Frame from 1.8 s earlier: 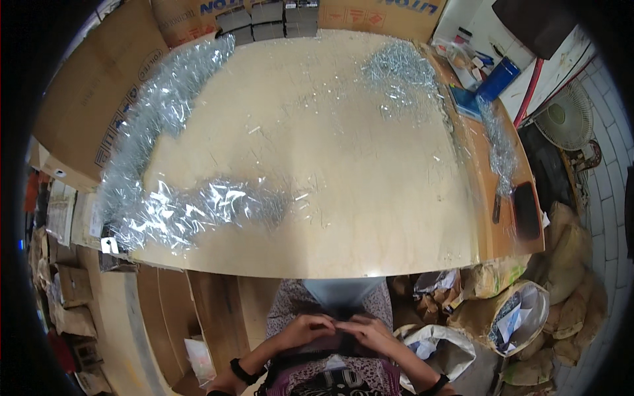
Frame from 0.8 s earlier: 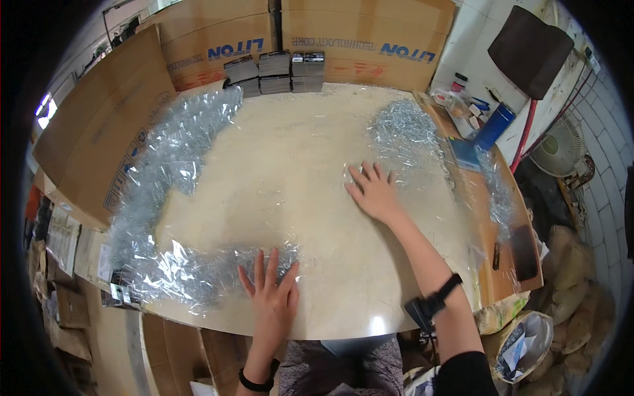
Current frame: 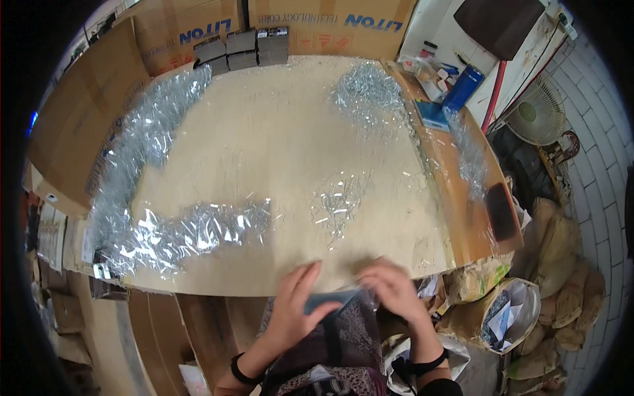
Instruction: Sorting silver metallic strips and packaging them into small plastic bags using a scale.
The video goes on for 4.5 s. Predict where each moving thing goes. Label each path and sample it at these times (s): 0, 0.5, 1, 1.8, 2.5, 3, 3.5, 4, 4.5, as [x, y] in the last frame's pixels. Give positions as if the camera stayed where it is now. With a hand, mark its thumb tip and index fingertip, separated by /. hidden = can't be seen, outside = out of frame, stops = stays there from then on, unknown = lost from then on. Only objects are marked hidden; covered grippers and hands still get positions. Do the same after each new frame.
small clear plastic bag of metal strips: [349, 302] [332, 325] [333, 341] [324, 340] [327, 341] [328, 351] [330, 347] stops
small batch of loose metal strips: [339, 203] [339, 203] [339, 203] [333, 204] [321, 244] [324, 301] [331, 331] hidden hidden
left hand: [321, 293]/[321, 278] [323, 321]/[322, 308] [321, 331]/[323, 336] [313, 333]/[313, 329] [318, 334]/[317, 329] [323, 347]/[321, 341] [322, 344]/[323, 339] [322, 343]/[323, 340] [318, 352]/[323, 338]
right hand: [365, 281]/[361, 277] [338, 320]/[341, 319] [338, 330]/[337, 330] [343, 212]/[363, 179] [320, 246]/[314, 221] [323, 321]/[313, 301] [342, 336]/[341, 324] [337, 348]/[333, 333] [342, 343]/[333, 339]

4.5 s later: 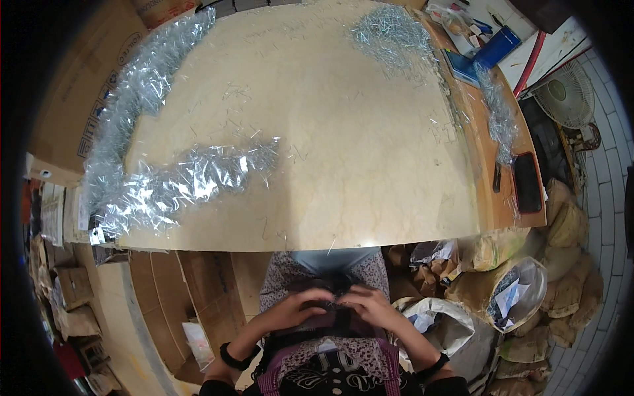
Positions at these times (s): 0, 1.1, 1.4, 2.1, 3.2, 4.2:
small clear plastic bag of metal strips: [335, 306] [321, 217] [276, 164] [262, 169] [228, 163] [244, 163]
left hand: [324, 314]/[330, 298] [329, 219]/[324, 205] [284, 183]/[269, 175] [277, 201]/[276, 173] [241, 184]/[238, 160] [336, 297]/[331, 295]
right hand: [349, 305]/[340, 299] [334, 199]/[334, 195] [326, 154]/[315, 135] [225, 67]/[229, 52] [416, 148]/[420, 122] [351, 288]/[357, 295]

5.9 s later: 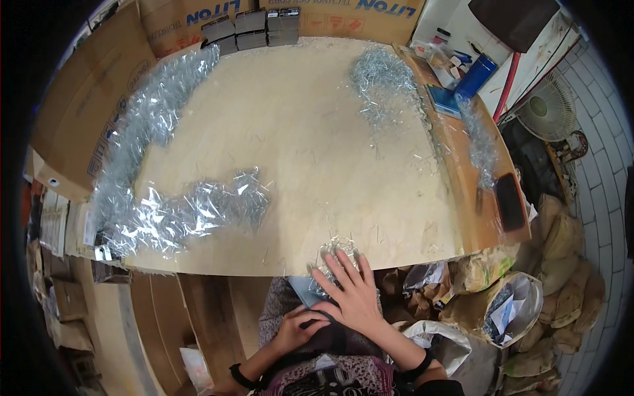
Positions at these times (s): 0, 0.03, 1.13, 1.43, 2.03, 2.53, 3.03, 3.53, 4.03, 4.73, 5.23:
small clear plastic bag of metal strips: [335, 334] [335, 334] hidden hidden [334, 326] [337, 322] [332, 321] [309, 230] [279, 224] [291, 235] [275, 243]
small batch of loose metal strips: [337, 259] [338, 262] hidden hidden [336, 314] [339, 308] hidden hidden hidden hidden hidden
left hand: [324, 323]/[324, 317] [324, 324]/[324, 319] [326, 323]/[325, 316] [325, 323]/[325, 316] [326, 324]/[327, 320] [327, 319]/[327, 315] [317, 314]/[322, 311] [298, 236]/[288, 212] [279, 229]/[272, 214] [292, 244]/[290, 209] [291, 243]/[290, 212]
right hand: [315, 302]/[318, 265] [316, 307]/[319, 270] [277, 301]/[266, 266] [316, 311]/[309, 289] [346, 320]/[346, 309] [355, 310]/[355, 298] [345, 315]/[343, 310] [384, 174]/[386, 158] [363, 131]/[368, 115] [357, 276]/[350, 268] [314, 236]/[284, 229]

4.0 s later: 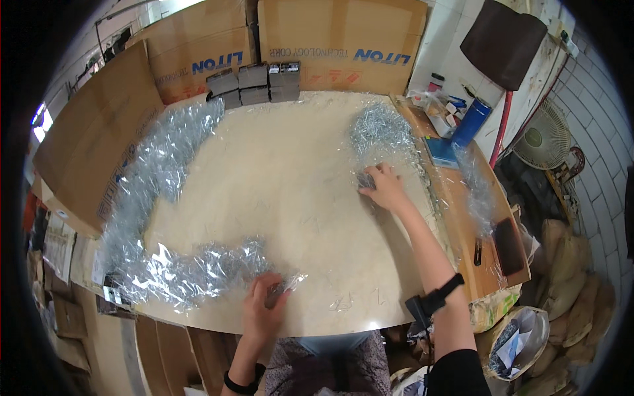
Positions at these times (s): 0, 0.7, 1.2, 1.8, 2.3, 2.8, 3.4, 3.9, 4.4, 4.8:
small clear plastic bag of metal strips: [284, 287] [295, 298] [280, 307] [272, 286] [275, 292] [272, 290] [278, 288] [284, 291] [290, 291] [267, 261]
tangled clump of silver metal strips: [380, 130] [380, 130] [380, 130] [376, 129] [344, 138] [343, 97] [341, 119] [330, 138] [325, 150] [331, 141]
left hand: [284, 292]/[277, 278] [297, 305]/[294, 275] [295, 305]/[294, 278] [269, 287]/[261, 272] [272, 298]/[264, 282] [269, 294]/[261, 285] [277, 294]/[270, 285] [283, 295]/[282, 286] [286, 298]/[284, 290] [266, 268]/[267, 250]
right hand: [362, 191]/[367, 174] [358, 333]/[352, 326] [316, 303]/[288, 296] [360, 149]/[377, 132] [357, 136]/[366, 121] [364, 92]/[377, 84] [348, 126]/[360, 114] [345, 134]/[351, 133] [338, 128]/[338, 125] [343, 123]/[340, 134]

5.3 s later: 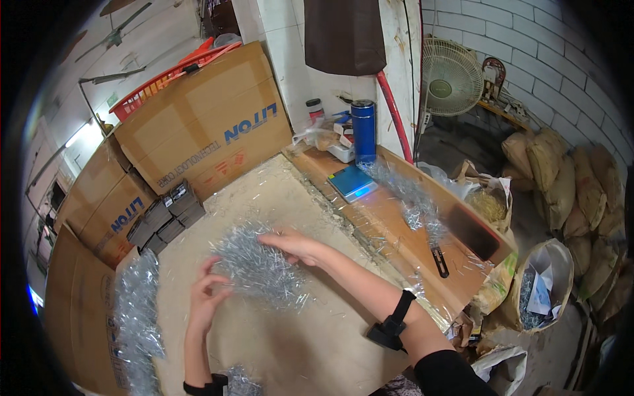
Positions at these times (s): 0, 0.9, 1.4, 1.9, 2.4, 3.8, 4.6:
small clear plastic bag of metal strips: [224, 284] [228, 291] [221, 274] [185, 274] [169, 226] [303, 389] [303, 391]
tangled clump of silver metal strips: [254, 260] [260, 264] [250, 253] [227, 243] [209, 213] [230, 236] [230, 236]
left hand: [233, 292]/[228, 284] [237, 293]/[236, 286] [226, 276]/[226, 270] [198, 276]/[196, 270] [174, 231]/[170, 224] [306, 392]/[301, 388] [305, 390]/[301, 386]
right hand: [258, 238]/[261, 243] [258, 236]/[261, 236] [250, 231]/[255, 230] [239, 208]/[245, 207] [217, 164]/[221, 163] [309, 274]/[304, 267] [383, 199]/[378, 183]

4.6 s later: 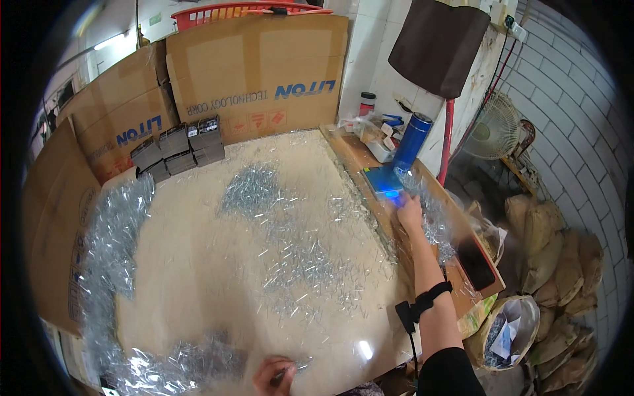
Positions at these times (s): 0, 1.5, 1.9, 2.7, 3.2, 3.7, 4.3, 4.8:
small clear plastic bag of metal strips: [290, 371] [307, 365] [299, 368] [298, 358] [312, 343] [332, 313] [343, 289] [338, 303]
left hand: [292, 371]/[290, 366] [303, 367]/[302, 361] [299, 368]/[299, 362] [302, 359]/[289, 345] [293, 355]/[290, 346] [293, 308]/[303, 293] [304, 300]/[310, 265] [271, 243]/[271, 243]
right hand: [403, 207]/[403, 191] [406, 209]/[408, 195] [402, 206]/[403, 192] [318, 362]/[313, 352] [328, 336]/[319, 337] [341, 305]/[338, 304] [348, 279]/[342, 275] [349, 292]/[343, 291]

